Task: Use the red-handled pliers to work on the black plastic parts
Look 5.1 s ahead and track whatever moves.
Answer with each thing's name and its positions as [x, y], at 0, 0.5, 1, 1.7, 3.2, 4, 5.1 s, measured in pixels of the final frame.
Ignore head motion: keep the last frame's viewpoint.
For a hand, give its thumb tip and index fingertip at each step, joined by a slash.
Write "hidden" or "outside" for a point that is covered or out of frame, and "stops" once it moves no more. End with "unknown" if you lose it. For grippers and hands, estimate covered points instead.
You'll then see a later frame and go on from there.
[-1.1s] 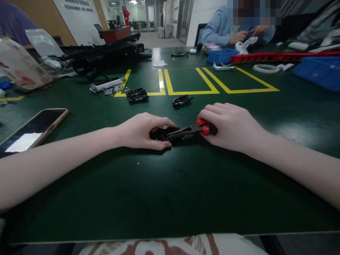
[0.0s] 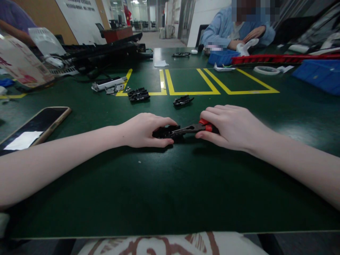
right hand: [192, 133]/[201, 126] [195, 125]/[200, 126] [197, 122]/[203, 126] stops

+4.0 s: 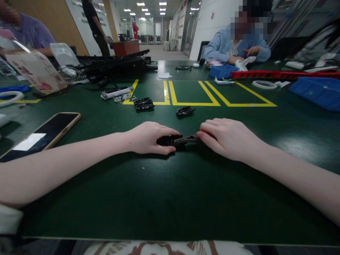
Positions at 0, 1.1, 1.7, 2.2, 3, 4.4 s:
red-handled pliers: [193, 138] [194, 138] [194, 138] [194, 139] [194, 138] [202, 136]
right hand: [197, 132]/[203, 138] [197, 133]/[202, 138] [197, 133]/[203, 138] [197, 133]/[202, 138] [196, 133]/[203, 140] [207, 131]/[207, 133]

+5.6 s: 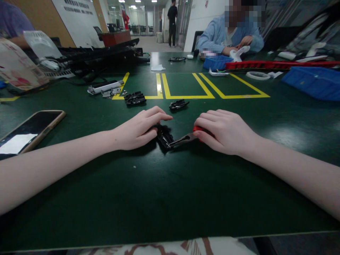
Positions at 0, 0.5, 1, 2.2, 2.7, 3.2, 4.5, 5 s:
black plastic part: [164, 137] [163, 137] [168, 142] [170, 145] [171, 146] [171, 146] [171, 143] [170, 143]
left hand: [157, 128]/[173, 120] [172, 151]/[162, 120] [173, 157]/[172, 127] [176, 163]/[174, 133] [176, 163]/[174, 133] [176, 164]/[173, 134] [175, 158]/[176, 129] [174, 158]/[177, 130]
right hand: [192, 131]/[196, 132] [195, 127]/[199, 128] [192, 127]/[196, 129] [189, 131]/[194, 134] [191, 130]/[195, 133] [191, 129]/[195, 133] [196, 125]/[195, 128] [193, 125]/[194, 127]

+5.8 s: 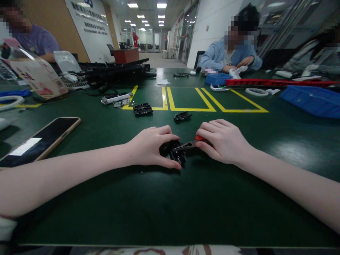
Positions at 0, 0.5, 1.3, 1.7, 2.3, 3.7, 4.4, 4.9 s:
left hand: [180, 168]/[180, 140] [180, 168]/[180, 140] [181, 176]/[174, 144] [181, 174]/[174, 144] [182, 172]/[173, 143] [178, 164]/[178, 141] [177, 171]/[181, 146] [178, 166]/[181, 143]
right hand: [194, 141]/[198, 140] [193, 139]/[198, 141] [195, 138]/[196, 140] [196, 137]/[197, 142] [198, 135]/[198, 141] [199, 132]/[200, 137] [199, 136]/[201, 139] [198, 133]/[201, 138]

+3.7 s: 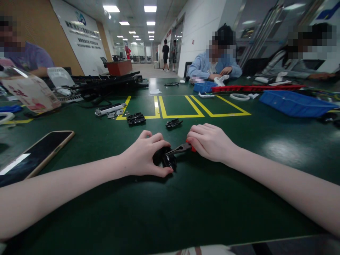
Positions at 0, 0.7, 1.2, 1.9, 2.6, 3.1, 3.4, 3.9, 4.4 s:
right hand: [188, 137]/[191, 142] [188, 142]/[191, 144] [187, 138]/[191, 142] [188, 137]/[190, 140] [181, 151]/[188, 141] stops

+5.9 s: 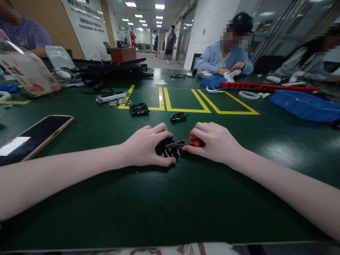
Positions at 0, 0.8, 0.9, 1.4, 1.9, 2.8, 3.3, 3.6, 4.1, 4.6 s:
left hand: [175, 160]/[173, 138] [172, 160]/[174, 138] [172, 159]/[174, 138] [172, 158]/[176, 139] [171, 158]/[175, 137] [173, 159]/[170, 141] [170, 153]/[169, 142] stops

